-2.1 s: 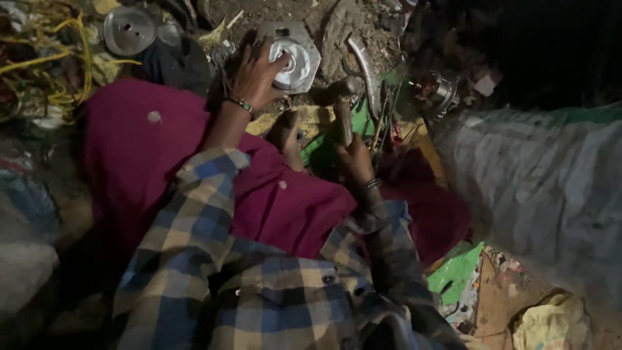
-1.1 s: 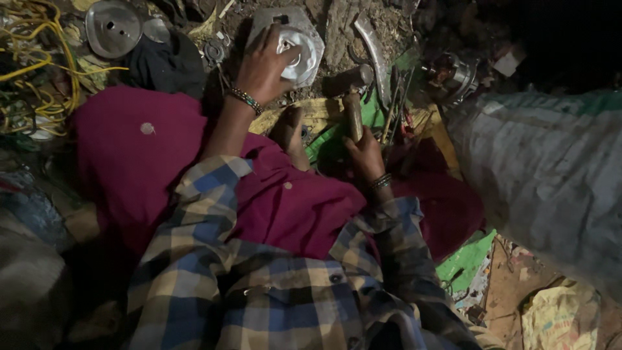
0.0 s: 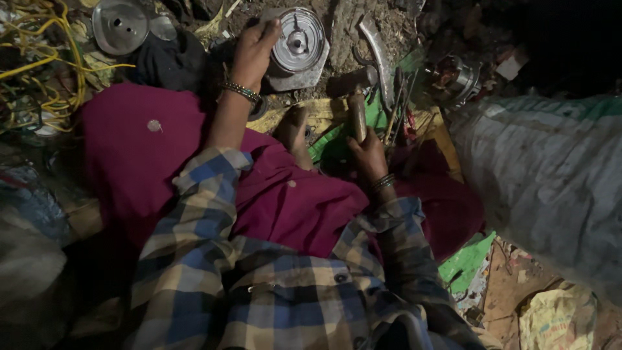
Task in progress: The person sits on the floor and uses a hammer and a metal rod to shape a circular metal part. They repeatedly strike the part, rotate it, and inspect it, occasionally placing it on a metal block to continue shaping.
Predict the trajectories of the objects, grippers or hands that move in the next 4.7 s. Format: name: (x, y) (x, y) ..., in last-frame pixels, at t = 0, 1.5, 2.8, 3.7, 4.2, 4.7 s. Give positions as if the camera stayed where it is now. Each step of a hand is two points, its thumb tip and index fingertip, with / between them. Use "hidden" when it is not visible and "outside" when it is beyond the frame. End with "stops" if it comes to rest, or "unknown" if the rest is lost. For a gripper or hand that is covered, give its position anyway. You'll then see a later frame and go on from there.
round silver metal disc: (296, 41) (317, 114) (291, 51) (294, 42) (295, 39) (295, 36)
hammer with wooden handle: (357, 111) (364, 125) (362, 122) (511, 56) (493, 17) (377, 67)
left hand: (276, 22)/(286, 34) (334, 87)/(324, 91) (298, 83)/(279, 17) (298, 74)/(290, 13) (302, 67)/(293, 3) (293, 36)/outside
right hand: (349, 138)/(359, 131) (329, 113)/(341, 99) (360, 127)/(361, 127) (398, 102)/(446, 78) (418, 69)/(458, 32) (350, 84)/(375, 54)

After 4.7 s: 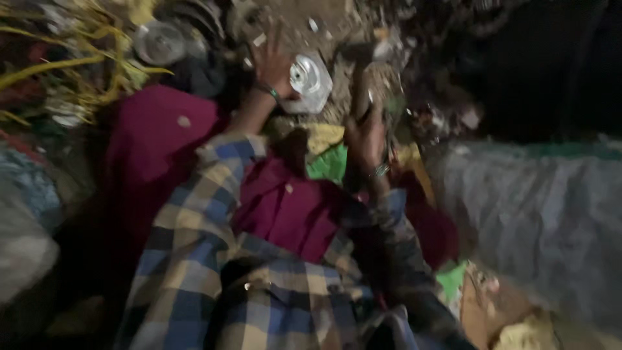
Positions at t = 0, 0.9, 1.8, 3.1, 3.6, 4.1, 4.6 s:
round silver metal disc: (302, 74) (301, 76) (300, 69) (281, 61) (311, 122) (307, 128) (308, 108)
hammer with wooden handle: (372, 102) (521, 64) (332, 111) (353, 160) (365, 118) stops
left hand: (300, 74)/(303, 42) (301, 96)/(300, 50) (284, 67)/(302, 41) (262, 39)/(260, 54) (319, 91)/(306, 105) (322, 101)/(317, 104) (313, 88)/(314, 81)
right hand: (349, 115)/(370, 93) (458, 88)/(520, 61) (334, 124)/(348, 110) (346, 173)/(352, 171) (318, 120)/(340, 98) (316, 126)/(330, 112) (321, 115)/(329, 103)

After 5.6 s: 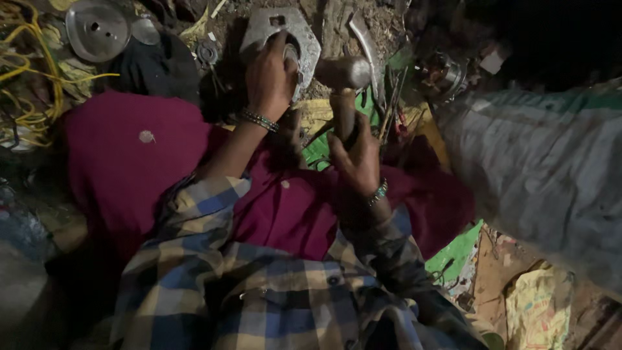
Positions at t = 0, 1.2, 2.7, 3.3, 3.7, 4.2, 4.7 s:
round silver metal disc: (292, 64) (294, 66) (290, 61) (289, 65) (291, 55) (264, 53) (245, 53)
hammer with wooden handle: (344, 112) (356, 101) (347, 121) stops
small metal fragment: hidden hidden (312, 76) (312, 79) (325, 73) (368, 89) hidden
left hand: (290, 57)/(282, 28) (297, 104)/(297, 28) (281, 86)/(282, 25) (289, 68)/(282, 43) (292, 56)/(279, 34) (255, 43)/(250, 36) (239, 15)/(237, 24)
right hand: (332, 136)/(350, 112) (334, 125)/(359, 102) (318, 78)/(326, 74) (316, 79)/(318, 82) (330, 76)/(331, 75) (377, 100)/(375, 93) outside

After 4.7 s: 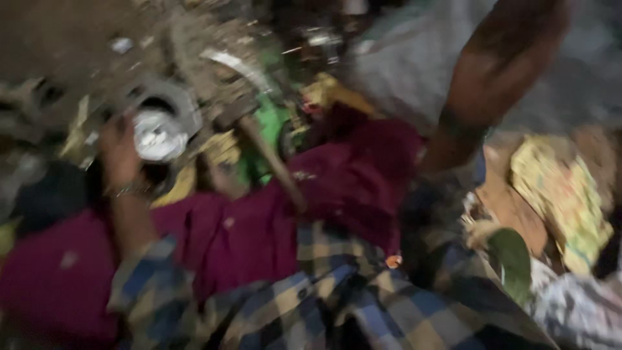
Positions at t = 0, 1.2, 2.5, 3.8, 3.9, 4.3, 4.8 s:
round silver metal disc: (157, 135) (155, 124) (130, 108) stops
thin metal rod tool: hidden (294, 93) (231, 125) (228, 134) (229, 131) (229, 132) (229, 121)
left hand: (131, 111)/(136, 118) (151, 100)/(152, 104) (129, 88)/(125, 74) (134, 87)/(136, 78) (135, 89)/(133, 79) (134, 88)/(134, 79) (131, 93)/(128, 85)
right hand: (511, 43)/(519, 7) (284, 129)/(286, 111) (284, 164)/(266, 141) (266, 171)/(256, 148) (269, 167)/(258, 144) (264, 170)/(257, 149) (268, 164)/(260, 142)

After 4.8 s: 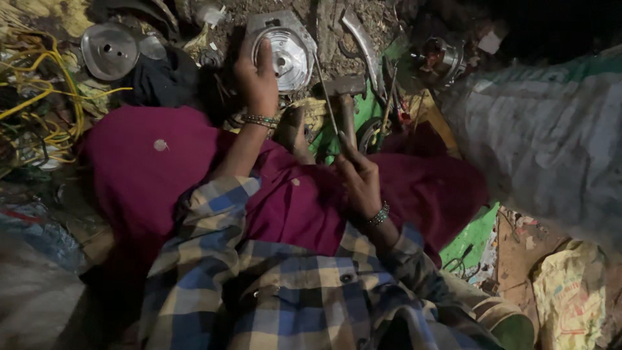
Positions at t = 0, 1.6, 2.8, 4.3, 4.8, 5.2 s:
round silver metal disc: (282, 60) (274, 68) (274, 68) (260, 51) (354, 118) (370, 131)
thin metal rod tool: (328, 105) (352, 107) hidden (362, 64) (383, 97) (398, 93)
left hand: (265, 42)/(264, 33) (259, 16)/(252, 5) (237, 67)/(223, 49) (222, 16)/(226, 8) (315, 71)/(320, 80) (301, 89)/(350, 64)
right hand: (341, 158)/(343, 135) (360, 142)/(368, 126) outside (359, 117)/(371, 103) (367, 146)/(359, 134) (367, 150)/(369, 157)

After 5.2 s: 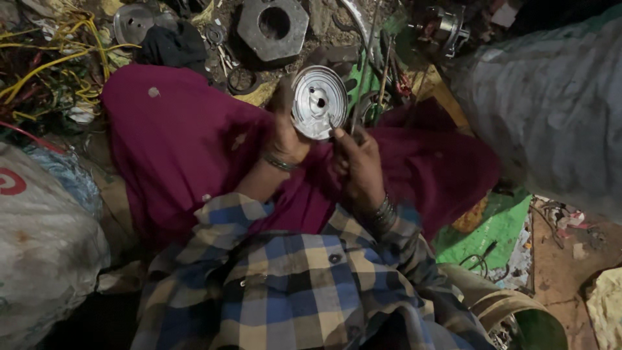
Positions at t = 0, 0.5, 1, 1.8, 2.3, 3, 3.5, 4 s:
round silver metal disc: (319, 102) (285, 84) (288, 86) (286, 86) (286, 85) (300, 102) (298, 97) (297, 94)
thin metal rod tool: (363, 83) (334, 145) (318, 149) (316, 151) (320, 139) (335, 144) (331, 142) (344, 134)
left hand: (277, 78)/(321, 61) (244, 57)/(290, 46) (261, 57)/(296, 50) (254, 59)/(283, 55) (244, 69)/(290, 54) (289, 71)/(306, 75) (282, 66)/(306, 67) (262, 56)/(308, 66)
right hand: (339, 130)/(343, 138) (360, 193)/(360, 161) (345, 215)/(340, 176) (351, 223)/(345, 179) (351, 207)/(348, 170) (372, 205)/(365, 175) (362, 198)/(359, 172) (375, 190)/(375, 159)

